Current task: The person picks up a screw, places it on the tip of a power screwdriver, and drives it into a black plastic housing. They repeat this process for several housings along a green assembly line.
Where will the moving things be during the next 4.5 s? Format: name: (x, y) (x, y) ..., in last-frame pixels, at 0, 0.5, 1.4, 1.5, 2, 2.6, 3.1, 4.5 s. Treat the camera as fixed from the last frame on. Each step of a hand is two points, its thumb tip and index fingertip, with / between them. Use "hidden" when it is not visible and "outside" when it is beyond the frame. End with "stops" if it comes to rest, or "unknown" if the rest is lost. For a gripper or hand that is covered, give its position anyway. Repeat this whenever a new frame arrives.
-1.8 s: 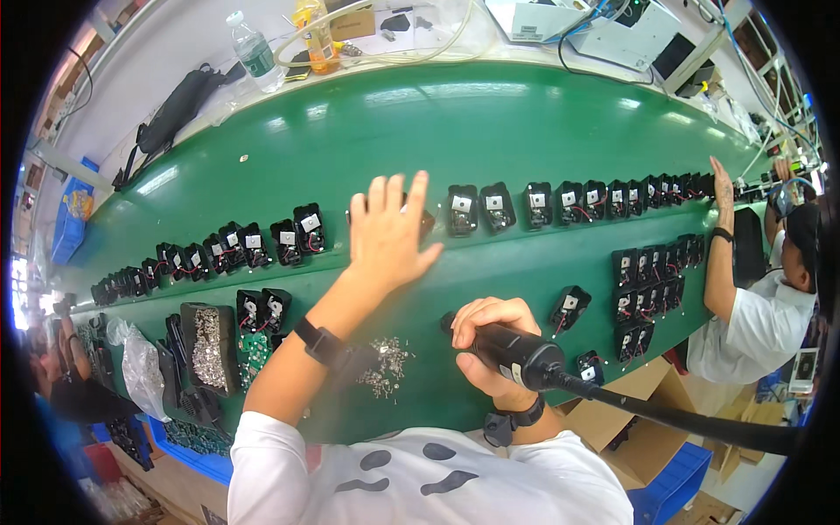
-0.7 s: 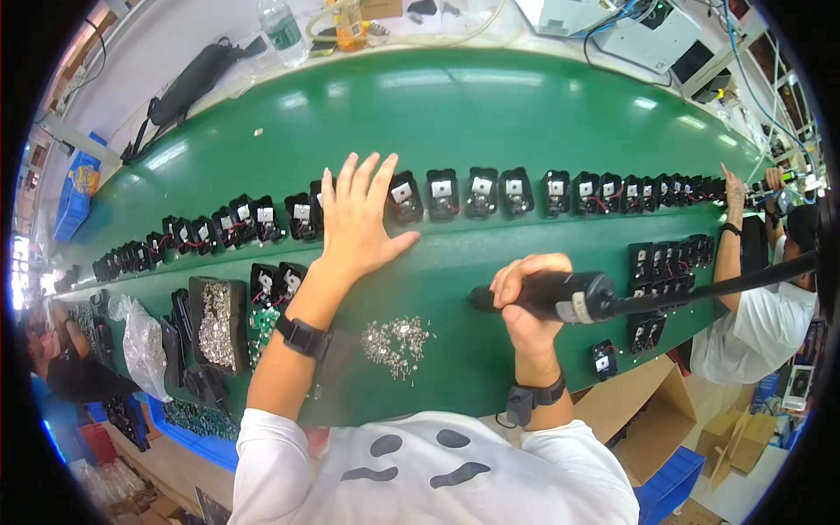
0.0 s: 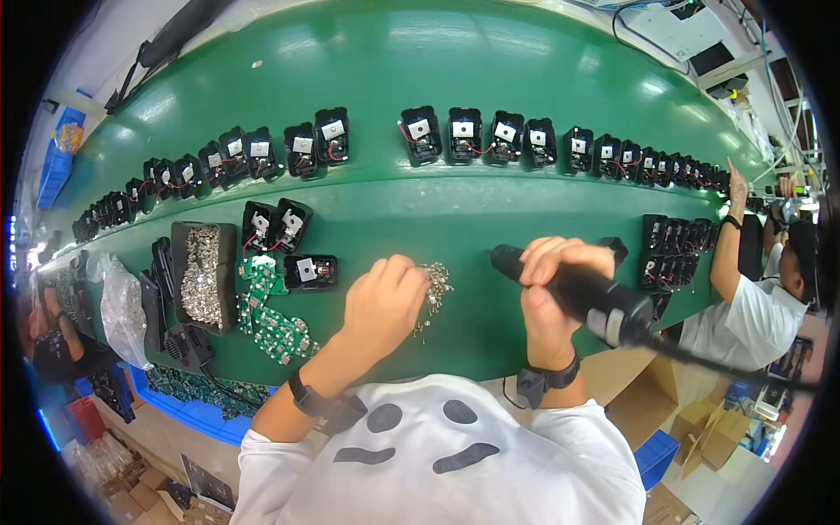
black power screwdriver: (575, 291) (543, 330) (550, 263) (565, 194) (520, 97) (505, 95) (481, 101) (581, 276)
black plastic housing: (420, 135) (420, 135) (420, 135) (420, 135) (418, 131) (415, 130) (413, 131) (396, 127)
left hand: (422, 286)/(421, 278) (404, 271)/(405, 263) (394, 242)/(422, 260) (430, 267)/(428, 234) (417, 163)/(418, 103) (422, 159)/(414, 107) (421, 154)/(407, 115) (414, 237)/(427, 239)
right hand: (531, 285)/(573, 254) (532, 375)/(600, 320) (568, 315)/(623, 232) (553, 213)/(596, 138) (478, 103)/(507, 49) (456, 105)/(481, 56) (422, 114)/(438, 64) (634, 367)/(675, 283)

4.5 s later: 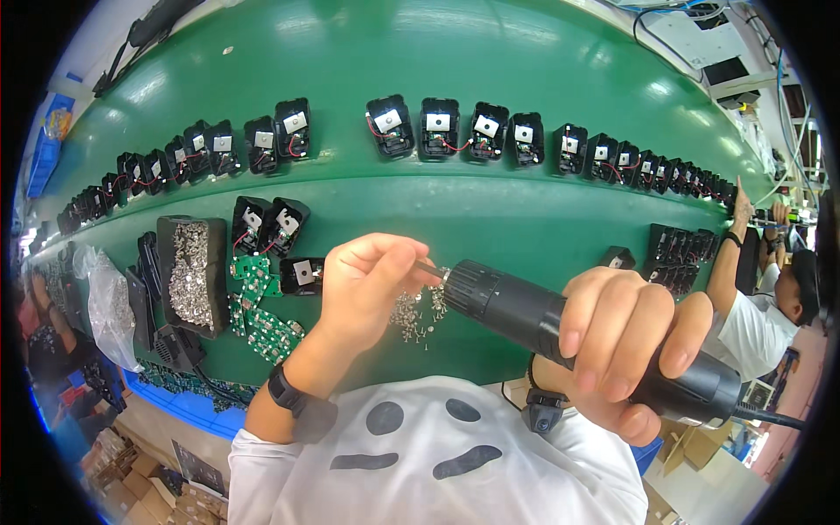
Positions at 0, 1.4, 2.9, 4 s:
black power screwdriver: (584, 335) (533, 109) (611, 302) (612, 356)
left hand: (404, 249)/(418, 250) (418, 149)/(433, 88) (386, 276)/(391, 272) (420, 277)/(422, 266)
right hand: (621, 432)/(678, 360) (504, 105)/(538, 52) (629, 367)/(651, 262) (643, 438)/(692, 357)

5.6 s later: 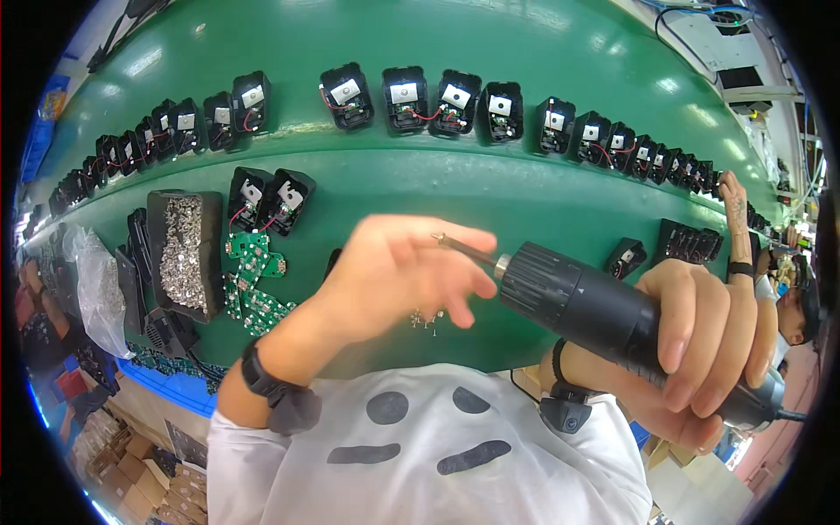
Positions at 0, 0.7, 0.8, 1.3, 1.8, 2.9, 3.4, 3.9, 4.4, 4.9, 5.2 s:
black power screwdriver: (630, 325) (607, 94) (605, 91) (612, 94) (650, 173) (593, 84) (566, 64) (571, 74) (706, 378) (725, 375) (718, 387)
small silver screw: (437, 236) hidden hidden hidden (463, 105) hidden hidden hidden hidden hidden hidden
left hand: (454, 263)/(473, 245) (440, 132)/(458, 65) (438, 135)/(459, 66) (438, 136)/(460, 67) (454, 128)/(454, 113) (440, 132)/(459, 71) (441, 131)/(454, 78) (441, 129)/(441, 85) (436, 259)/(451, 254) (438, 275)/(433, 270) (443, 269)/(444, 263)
right hand: (695, 442)/(751, 370) (562, 91)/(600, 46) (556, 87)/(595, 41) (559, 90)/(602, 43) (660, 243)/(704, 138) (548, 79)/(589, 29) (483, 72)/(511, 21) (472, 80)/(503, 14) (671, 446)/(741, 370) (689, 443)/(757, 360) (676, 453)/(752, 384)

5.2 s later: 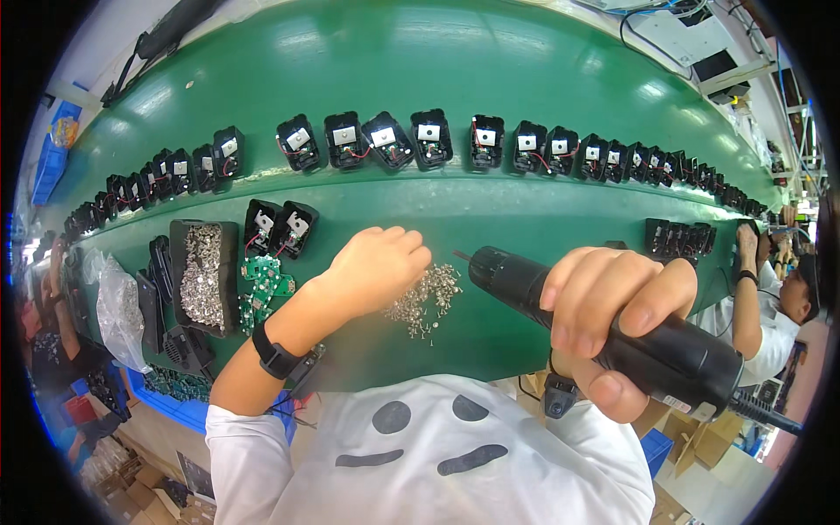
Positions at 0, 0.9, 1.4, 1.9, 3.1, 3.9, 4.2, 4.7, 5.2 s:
black power screwdriver: (604, 322) (588, 304) (595, 271) (526, 116) (421, 44) (414, 105) (500, 191) (590, 278) (604, 274)
black plastic housing: (430, 138) (430, 138) (430, 138) (430, 138) (418, 144) (408, 141) (404, 140) (397, 139) (397, 139)
black plastic housing: (359, 287) (359, 287) (359, 287) (359, 287) (359, 287) (359, 287) (359, 287) (361, 289) (385, 222)
left hand: (409, 275)/(409, 269) (392, 225)/(407, 229) (431, 242)/(446, 232) (409, 167)/(403, 116) (422, 167)/(404, 136) (413, 158)/(402, 132) (402, 169)/(408, 110) (378, 316)/(363, 261) (402, 280)/(420, 262)
right hand: (582, 388)/(642, 316) (620, 394)/(673, 302) (603, 340)/(654, 249) (488, 106)/(517, 69) (390, 70)/(382, 31) (386, 145)/(365, 116) (430, 205)/(438, 156) (551, 293)/(569, 252) (567, 291)/(585, 248)

